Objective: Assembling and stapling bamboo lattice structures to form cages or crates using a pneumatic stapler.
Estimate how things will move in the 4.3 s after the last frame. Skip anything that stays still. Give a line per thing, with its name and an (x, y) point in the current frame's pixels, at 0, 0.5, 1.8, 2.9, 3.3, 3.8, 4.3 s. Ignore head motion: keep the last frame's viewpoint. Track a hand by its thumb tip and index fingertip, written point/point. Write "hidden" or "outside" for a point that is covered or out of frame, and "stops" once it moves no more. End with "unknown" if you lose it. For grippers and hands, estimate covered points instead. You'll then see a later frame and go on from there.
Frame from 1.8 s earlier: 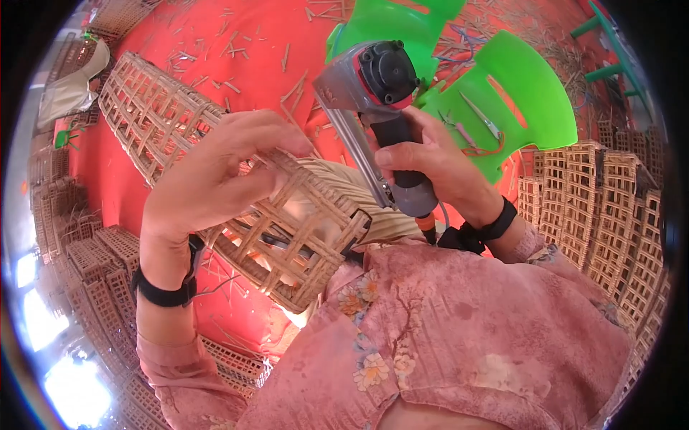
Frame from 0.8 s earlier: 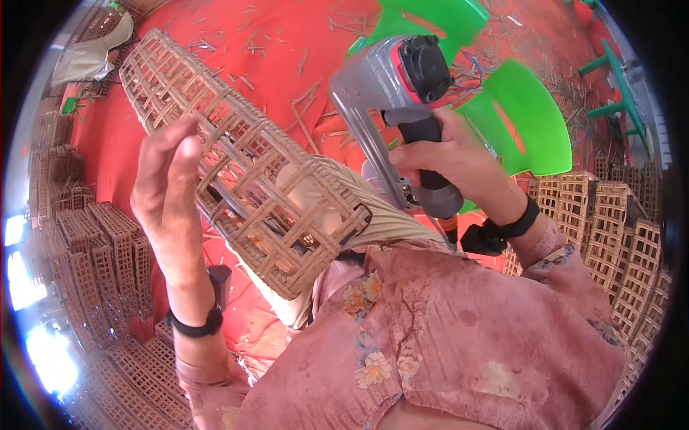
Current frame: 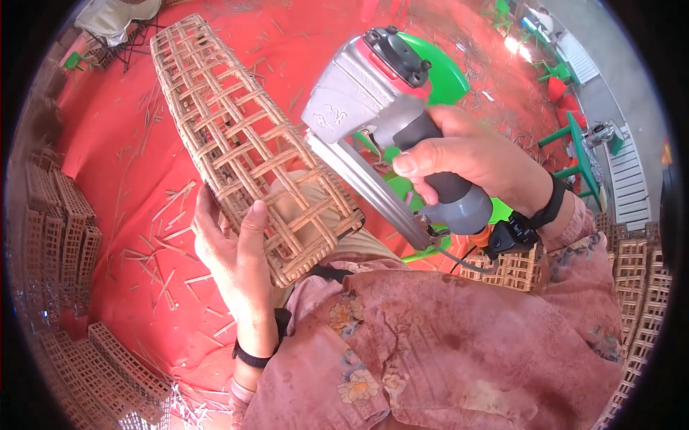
woven bamboo lattice crate: (245, 150) (245, 152) (245, 142) (250, 153) (258, 138) (248, 132) (244, 137)
gray pneumatic stapler: (388, 129) (387, 130) (358, 113) (418, 143) (401, 157) (385, 179) (376, 193)
left hand: (255, 203)/(211, 186) (255, 201)/(208, 184) (257, 199)/(217, 180) (276, 152)/(270, 132) (236, 193)/(216, 177) (326, 224)/(270, 195) (336, 234)/(273, 200)
right hand: (396, 167)/(410, 169) (395, 164)/(407, 166) (337, 123)/(370, 130) (411, 165)/(427, 180) (411, 205)/(405, 188) (388, 224)/(393, 216) (390, 240)/(396, 218)

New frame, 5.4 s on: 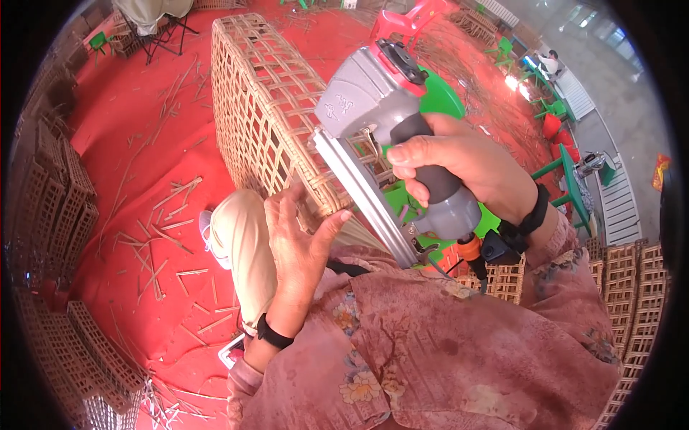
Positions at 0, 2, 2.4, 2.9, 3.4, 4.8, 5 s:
woven bamboo lattice crate: (278, 113) (285, 114) (297, 119) (296, 118) (302, 133) (197, 139) (170, 135)
gray pneumatic stapler: (388, 138) (391, 113) (441, 123) (428, 167) (413, 171) hidden hidden
left hand: (346, 216)/(305, 188) (307, 158)/(270, 130) (305, 154)/(275, 136) (299, 160)/(273, 146) (283, 164)/(263, 153) (193, 192)/(177, 189) (119, 183)/(114, 184)
right hand: (393, 155)/(399, 160) (392, 117)/(392, 124) (449, 125)/(437, 122) (425, 172)/(421, 163) (405, 175)/(416, 160) (340, 101)/(330, 80) (278, 152)/(271, 138)

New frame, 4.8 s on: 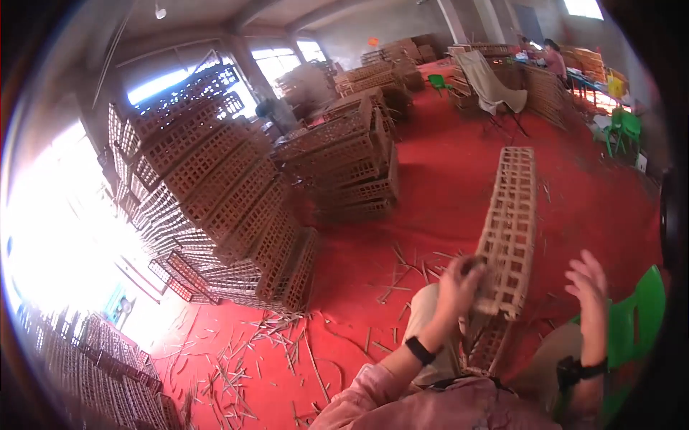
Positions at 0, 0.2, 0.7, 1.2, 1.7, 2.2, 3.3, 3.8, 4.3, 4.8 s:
woven bamboo lattice crate: (506, 242) (493, 226) (465, 231) (457, 232) (470, 261) (455, 274) (378, 255) (393, 282) (388, 293) (376, 218)
left hand: (484, 269)/(475, 259) (449, 225)/(443, 221) (414, 175)/(413, 170) (399, 171)/(396, 180) (386, 206)/(385, 211) (364, 245)/(366, 246) (290, 218)/(297, 236) (261, 244)/(280, 265) (275, 289)/(286, 298) (249, 203)/(262, 209)
right hand: (587, 277)/(591, 256) (540, 286)/(541, 274) (555, 307)/(564, 288) (546, 326)/(549, 316) (536, 330)/(538, 327) (571, 237)/(572, 236) (408, 177)/(418, 185) (471, 198)/(478, 217) (442, 209)/(444, 216) (472, 145)/(473, 148)

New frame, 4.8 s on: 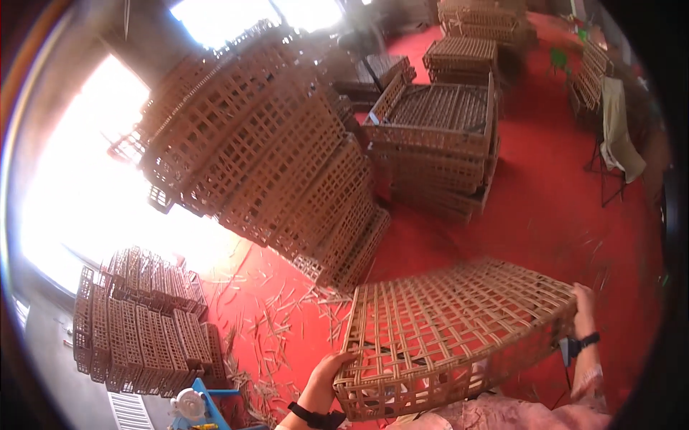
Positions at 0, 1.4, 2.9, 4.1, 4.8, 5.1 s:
woven bamboo lattice crate: (452, 333) (217, 68) (218, 56) stops
left hand: (342, 359)/(354, 358) (101, 163)/(96, 155) (117, 211)/(110, 225) (454, 413)/(458, 412) (512, 361)/(516, 359) (497, 350)/(500, 349)
right hand: (574, 291)/(573, 289) (351, 1)/outside (312, 8)/(310, 6) (247, 158)/(248, 159) (282, 211)/(281, 211) (290, 219)/(288, 216)

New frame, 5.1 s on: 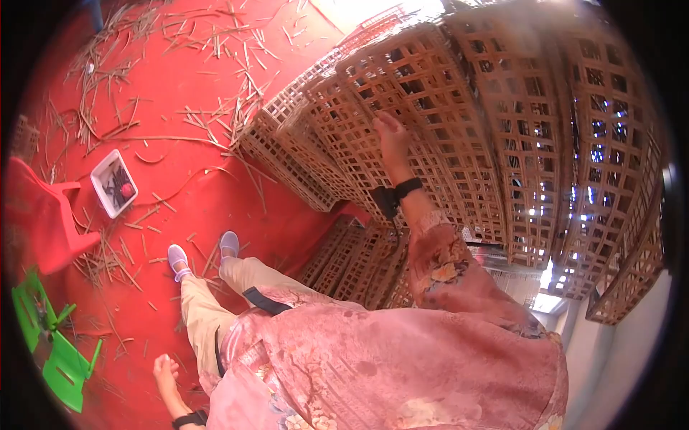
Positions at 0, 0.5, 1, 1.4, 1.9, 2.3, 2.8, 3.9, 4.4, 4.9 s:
left hand: (164, 355)/(165, 354) (196, 323)/(190, 322) (224, 330)/(195, 321) (225, 333)/(197, 319) (227, 332)/(198, 321) (228, 323)/(200, 314) (208, 314)/(201, 312) (249, 352)/(257, 347) (218, 275)/(222, 265) (207, 292)/(209, 286)
right hand: (376, 120)/(380, 114) (356, 138)/(357, 130) (332, 145)/(336, 140) (304, 157)/(308, 151) (270, 147)/(280, 130) (280, 226)/(280, 225) (294, 233)/(293, 226) (43, 208)/(43, 208) (36, 251)/(39, 250) (62, 316)/(63, 314)

